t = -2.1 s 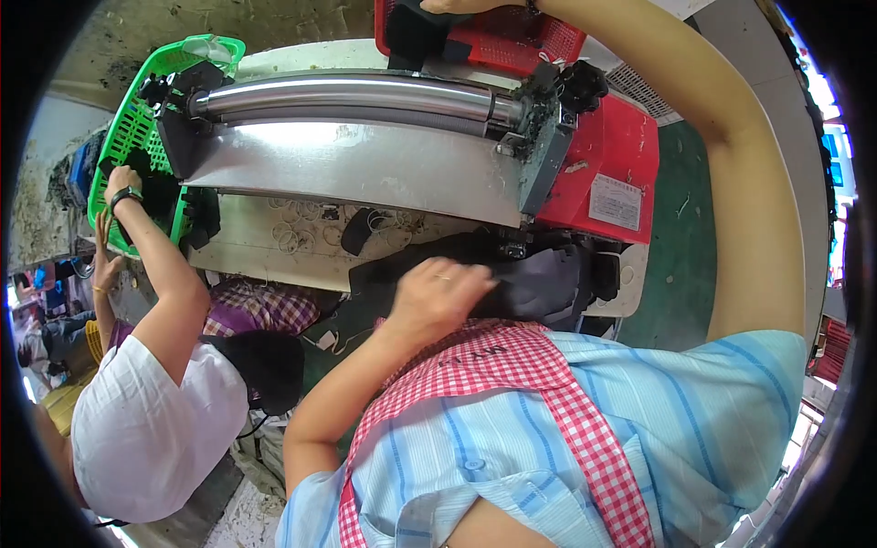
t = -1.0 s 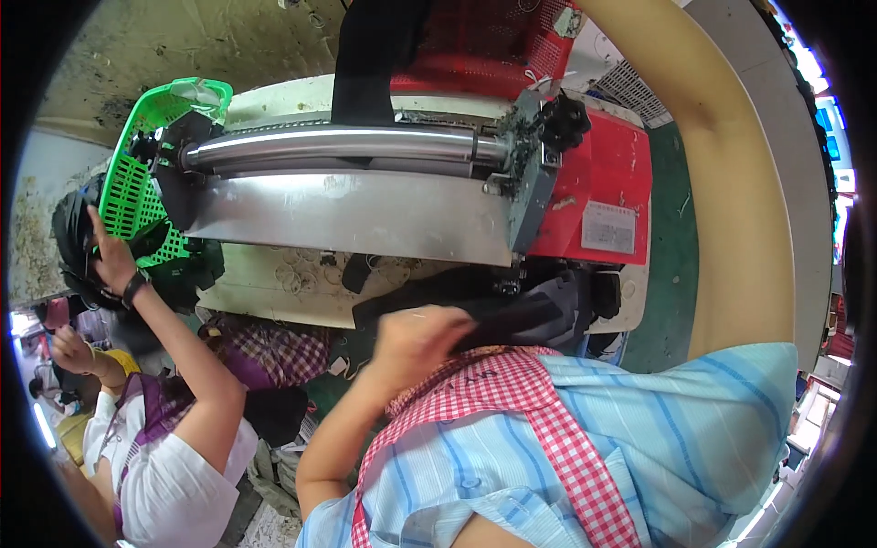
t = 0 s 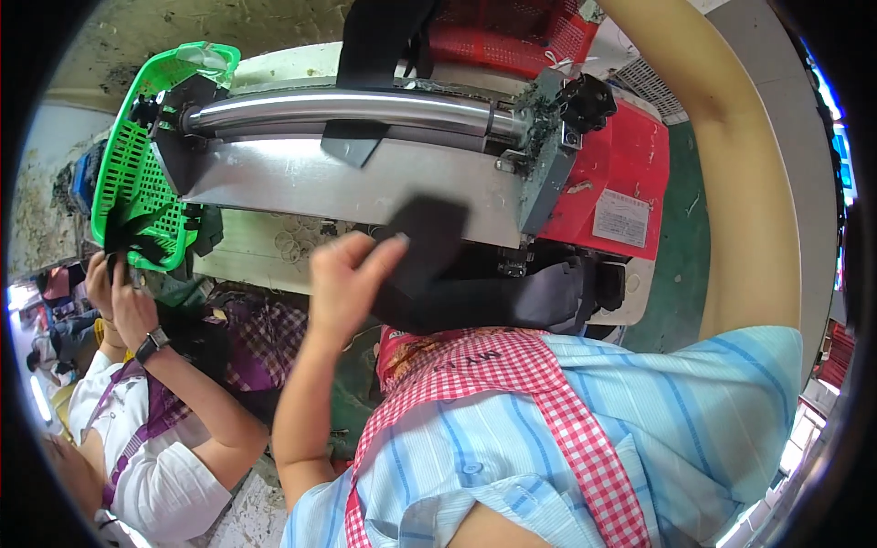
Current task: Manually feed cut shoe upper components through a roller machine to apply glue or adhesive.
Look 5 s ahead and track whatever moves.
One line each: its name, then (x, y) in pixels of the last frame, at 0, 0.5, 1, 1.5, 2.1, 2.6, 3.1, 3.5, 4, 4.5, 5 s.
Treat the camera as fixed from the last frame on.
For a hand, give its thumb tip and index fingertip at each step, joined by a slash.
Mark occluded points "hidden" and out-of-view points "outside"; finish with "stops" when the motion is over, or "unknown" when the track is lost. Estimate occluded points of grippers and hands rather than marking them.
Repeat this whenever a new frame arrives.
black shoe upper piece: (411, 260) (359, 155) (406, 29) hidden hidden hidden hidden hidden hidden hidden hidden
black shoe upper piece: hidden (496, 295) (392, 261) (350, 147) (402, 57) hidden hidden hidden hidden hidden hidden
black shoe upper piece: hidden hidden hidden (501, 293) (367, 224) (359, 138) (430, 60) hidden hidden hidden hidden
black shoe upper piece: hidden hidden hidden hidden hidden (507, 297) (443, 269) (378, 171) (361, 60) hidden hidden
black shoe upper piece: hidden hidden hidden hidden hidden hidden hidden (478, 303) (473, 302) (369, 168) (401, 57)
left hand: (402, 250)/(383, 266) (500, 291)/(475, 268) (383, 239)/(376, 250) (511, 310)/(499, 286) (354, 188)/(347, 199) (511, 305)/(503, 290) (415, 237)/(404, 243) (383, 170)/(354, 165) (450, 279)/(434, 282) (440, 217)/(410, 209) (515, 307)/(514, 289)
right hand: outside (400, 59)/(411, 43) outside (400, 25)/outside (400, 104)/(448, 75) outside (395, 66)/(438, 50) (402, 109)/(434, 92) outside (406, 93)/(439, 75) outside

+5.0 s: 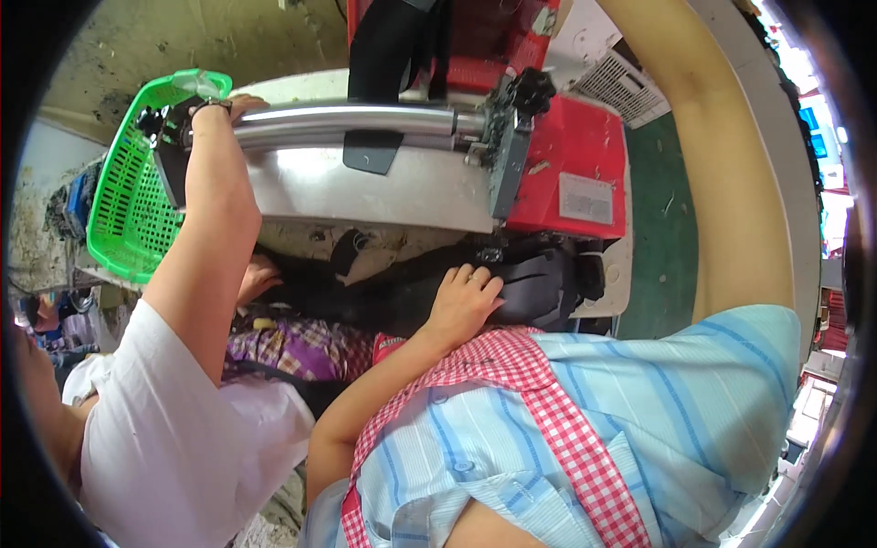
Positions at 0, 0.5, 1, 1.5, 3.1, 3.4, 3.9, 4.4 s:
black shoe upper piece: (378, 82) (543, 32) (580, 158) (580, 158) (580, 158) (580, 158) (580, 158) hidden
black shoe upper piece: (493, 285) (493, 285) (381, 251) (339, 172) hidden hidden hidden hidden
black shoe upper piece: hidden hidden hidden (482, 289) (337, 194) (366, 83) (557, 31) (582, 156)
black shoe upper piece: hidden hidden hidden hidden hidden (493, 291) (382, 238) (356, 229)
left hand: (497, 304)/(494, 286) (488, 298)/(486, 292) (358, 243)/(352, 253) (488, 299)/(473, 282) (489, 290)/(473, 264) (487, 294)/(486, 284) (356, 237)/(356, 236) (339, 203)/(331, 209)
right hand: outside (608, 66)/(574, 29) (587, 133)/(583, 121) (364, 97)/(368, 92) (356, 37)/(380, 20) outside (593, 49)/(590, 31) (483, 55)/(469, 50)

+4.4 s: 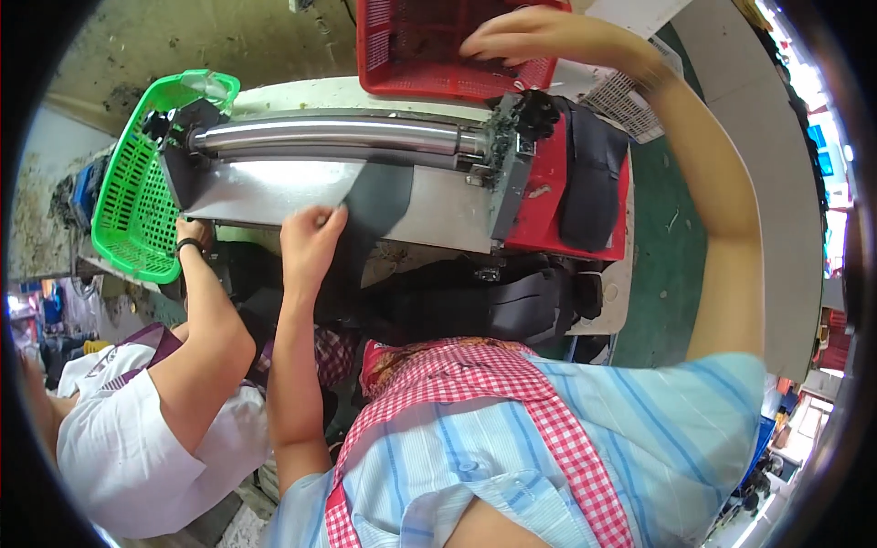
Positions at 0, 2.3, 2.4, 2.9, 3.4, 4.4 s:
black shoe upper piece: hidden (355, 173) (357, 166) (378, 85) hidden hidden
black shoe upper piece: hidden hidden (482, 307) (463, 304) (372, 165) hidden
black shoe upper piece: hidden hidden hidden hidden (485, 303) (354, 169)
left hand: (344, 205)/(336, 211) (444, 270)/(424, 252) (494, 318)/(481, 289) (442, 291)/(434, 288) (455, 278)/(438, 265) (468, 294)/(452, 272)
right hand: (500, 68)/(486, 61) (384, 114)/(397, 99) (385, 80)/(401, 69) outside (398, 119)/(413, 101) (384, 112)/(404, 91)

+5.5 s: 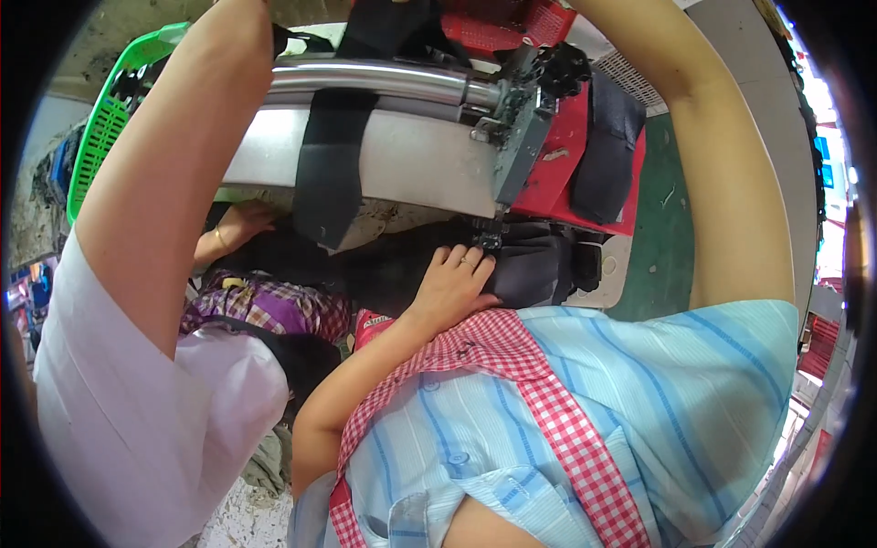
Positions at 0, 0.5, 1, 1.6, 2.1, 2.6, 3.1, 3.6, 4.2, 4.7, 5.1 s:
black shoe upper piece: (336, 137) outside (607, 134) (604, 147) stops
black shoe upper piece: hidden (494, 269) (488, 278) (332, 142) (340, 78) (420, 0) hidden hidden hidden hidden hidden
black shoe upper piece: hidden hidden hidden hidden (447, 272) (443, 268) (330, 143) (353, 57) hidden hidden hidden
black shoe upper piece: hidden hidden hidden hidden hidden hidden (433, 276) (442, 268) (335, 136) (370, 28) hidden
black shoe upper piece: hidden hidden hidden hidden hidden hidden hidden hidden (452, 271) (447, 270) (340, 163)
left hand: (491, 294)/(484, 261) (475, 283)/(475, 244) (446, 280)/(441, 272) (415, 229)/(387, 194) (423, 277)/(386, 236) (453, 269)/(456, 259) (370, 178)/(344, 163) (427, 276)/(417, 269) (467, 275)/(442, 252) (455, 289)/(453, 277) (361, 157)/(316, 147)
right hand: outside outside (606, 199)/(593, 173) (367, 71)/(380, 68) outside outside (338, 94)/(370, 71) outside (380, 33)/(396, 21) outside (345, 118)/(378, 68)

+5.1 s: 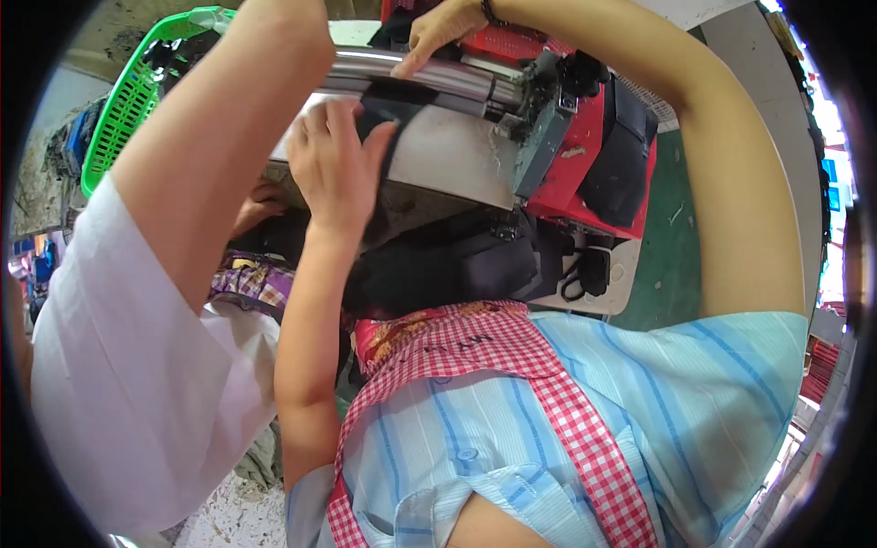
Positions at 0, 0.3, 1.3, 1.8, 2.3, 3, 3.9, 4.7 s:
black shoe upper piece: (381, 144) (369, 111) (631, 137) (627, 152) stops
black shoe upper piece: hidden (474, 262) (484, 261) (369, 135) (370, 43) hidden hidden hidden
black shoe upper piece: hidden hidden hidden hidden (477, 263) (466, 248) (395, 42) hidden
black shoe upper piece: hidden hidden hidden hidden hidden hidden (470, 265) (408, 156)
left hand: (402, 140)/(360, 124) (479, 264)/(467, 260) (448, 271)/(442, 264) (422, 182)/(395, 168) (483, 277)/(475, 270) (434, 251)/(430, 243) (471, 267)/(462, 249) (388, 122)/(373, 127)
right hand: (389, 103)/(421, 63) outside (632, 195)/(622, 173) (395, 44)/(411, 58) outside outside outside (424, 85)/(454, 72)

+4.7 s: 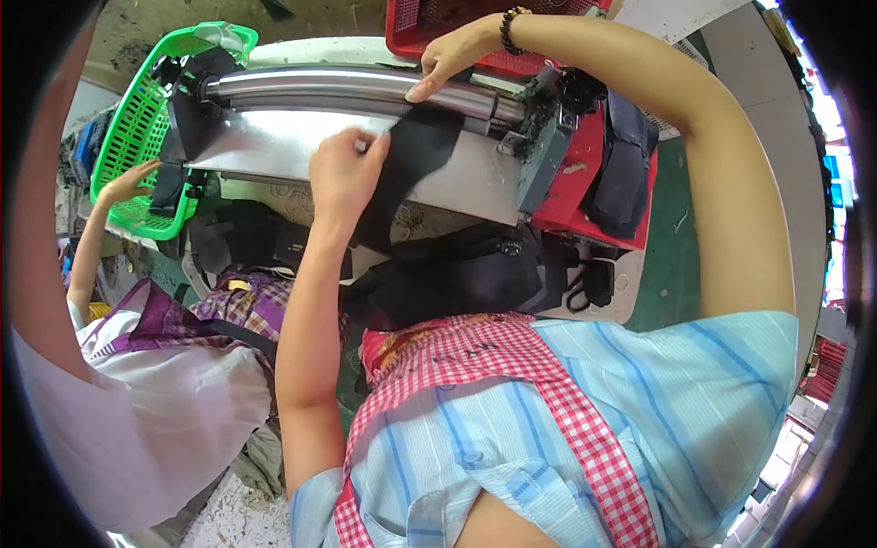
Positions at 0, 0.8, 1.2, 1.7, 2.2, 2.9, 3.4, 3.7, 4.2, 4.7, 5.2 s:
black shoe upper piece: (400, 171) (411, 28) hidden hidden hidden hidden hidden hidden hidden hidden hidden
black shoe upper piece: (445, 277) (428, 262) (381, 130) (365, 58) hidden hidden hidden hidden hidden hidden hidden
black shoe upper piece: hidden hidden (455, 271) (468, 271) (347, 154) hidden hidden hidden hidden hidden hidden
black shoe upper piece: hidden hidden hidden hidden (446, 277) (387, 174) (376, 165) (357, 138) (406, 4) (638, 39) (638, 152)
black shoe upper piece: hidden hidden hidden hidden hidden (461, 273) (461, 273) (461, 273) (461, 273) (461, 273) (369, 224)
left hand: (379, 136)/(364, 142) (403, 224)/(396, 226) (420, 164)/(390, 146) (453, 258)/(447, 251) (417, 212)/(389, 203) (381, 139)/(344, 136) (406, 174)/(403, 155) (423, 221)/(412, 195) (476, 286)/(478, 250) (474, 278)/(474, 265) (354, 195)/(338, 214)
right hand: (414, 96)/(446, 81) outside (419, 120)/(445, 78) outside (397, 90)/(409, 79) (408, 85)/(416, 81) (414, 78)/(448, 69) (381, 80)/(408, 64) outside (651, 111)/(620, 75) outside/(528, 17)

